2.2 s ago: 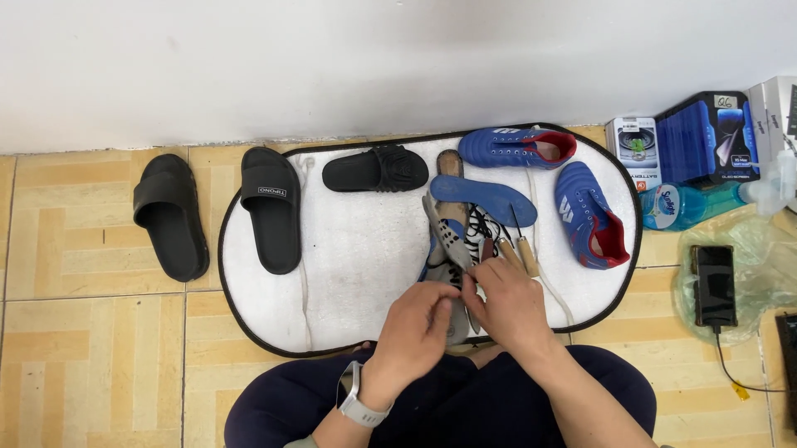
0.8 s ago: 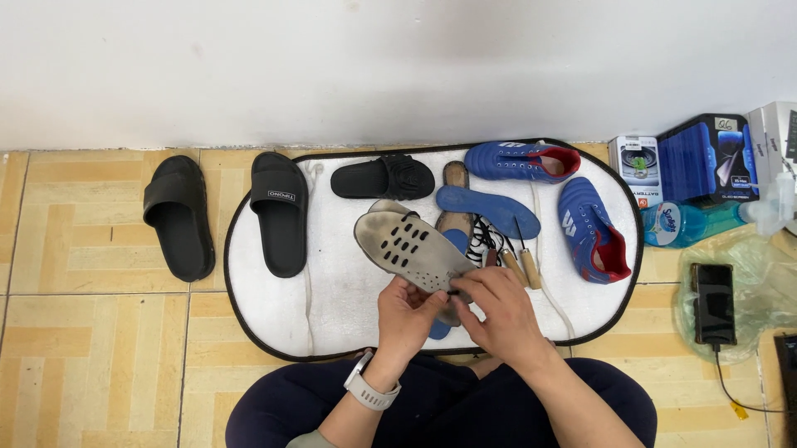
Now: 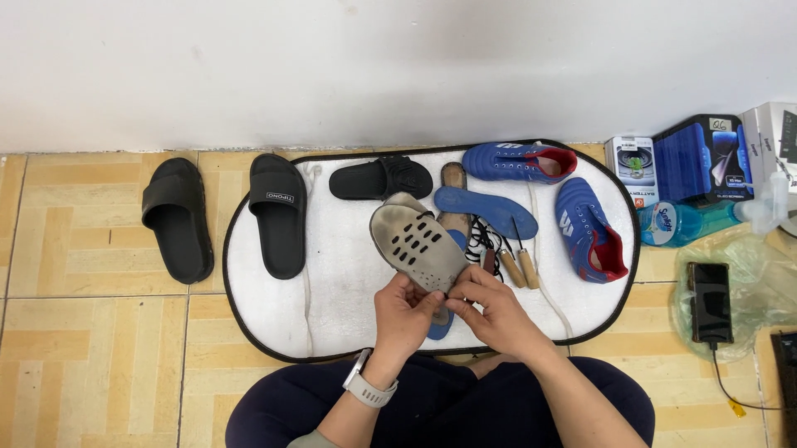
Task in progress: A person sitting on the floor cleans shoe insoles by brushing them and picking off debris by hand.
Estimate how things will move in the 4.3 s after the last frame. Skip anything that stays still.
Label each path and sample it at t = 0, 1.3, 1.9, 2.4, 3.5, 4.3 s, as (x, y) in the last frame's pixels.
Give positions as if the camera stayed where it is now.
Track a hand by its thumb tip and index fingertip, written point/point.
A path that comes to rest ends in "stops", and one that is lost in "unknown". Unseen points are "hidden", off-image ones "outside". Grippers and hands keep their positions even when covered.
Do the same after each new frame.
pair of grey insoles laced together: (423, 251) (437, 242) (442, 266) (440, 267) (427, 266) (456, 247)
black shoelace: (415, 239) (429, 218) (422, 249) (414, 247) (398, 249) (439, 236)
left hand: (434, 288)/(431, 281) (432, 283)/(391, 247) (436, 288)/(435, 277) (366, 262)/(378, 249) (351, 229)/(357, 223) (352, 255)/(361, 237)
right hand: (447, 301)/(449, 309) (462, 279)/(457, 275) (470, 303)/(477, 293) (484, 283)/(475, 274) (486, 281)/(477, 272) (526, 266)/(519, 258)

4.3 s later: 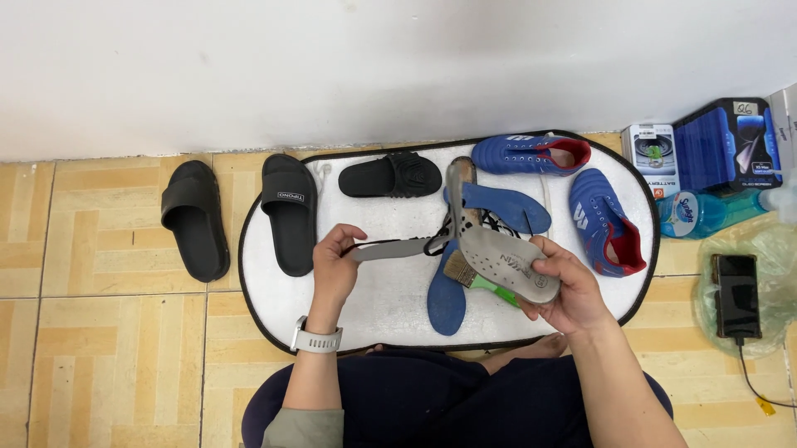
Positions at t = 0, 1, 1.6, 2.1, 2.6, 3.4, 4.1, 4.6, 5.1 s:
pair of grey insoles laced together: (463, 245) (450, 264) (447, 257) (441, 255) (444, 262) (436, 245) (436, 245) (436, 247) (406, 236)
black shoelace: (446, 234) (459, 281) (458, 270) (454, 271) (451, 280) (450, 278) (446, 300) (448, 263) (433, 297)
left hand: (360, 254)/(368, 237) (450, 291)/(453, 280) (452, 298)/(449, 274) (446, 292)/(443, 268) (445, 292)/(446, 270) (443, 284)/(439, 264) (431, 274)/(426, 256) (438, 280)/(429, 260) (416, 263)/(406, 249)
right hand: (534, 264)/(527, 255) (477, 269)/(454, 263) (460, 298)/(461, 300) (459, 293)/(455, 285) (462, 305)/(460, 309) (453, 296)/(454, 299) (458, 346)/(476, 354) (451, 293)/(456, 291) (480, 322)/(491, 334)

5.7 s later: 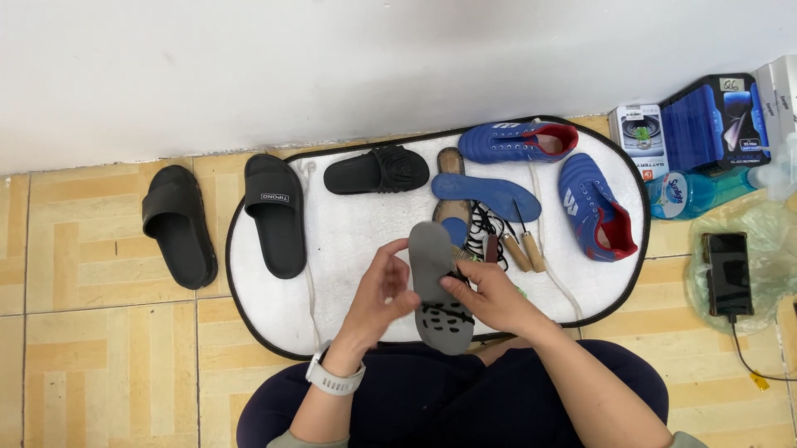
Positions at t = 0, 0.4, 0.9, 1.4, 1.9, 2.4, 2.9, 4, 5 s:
pair of grey insoles laced together: (438, 289) (421, 289) (423, 289) (408, 274) (412, 274) (422, 270) (380, 247) (434, 255) (428, 258)
black shoelace: (445, 311) (437, 303) (445, 299) (432, 271) (435, 282) (435, 305) (411, 242) (450, 260) (443, 260)
left hand: (423, 292)/(409, 246) (428, 267)/(426, 270) (434, 270)/(432, 271) (422, 269)/(424, 266) (421, 264)/(423, 270) (412, 264)/(411, 259) (399, 256)/(397, 251) (436, 286)/(420, 259) (437, 287)/(430, 263)
right hand: (445, 277)/(434, 279) (444, 283)/(449, 272) (437, 283)/(439, 280) (434, 295)/(434, 295) (445, 307)/(434, 314) (454, 370)/(434, 364) (454, 335)/(442, 324) (449, 274)/(445, 275) (447, 284)/(453, 290)

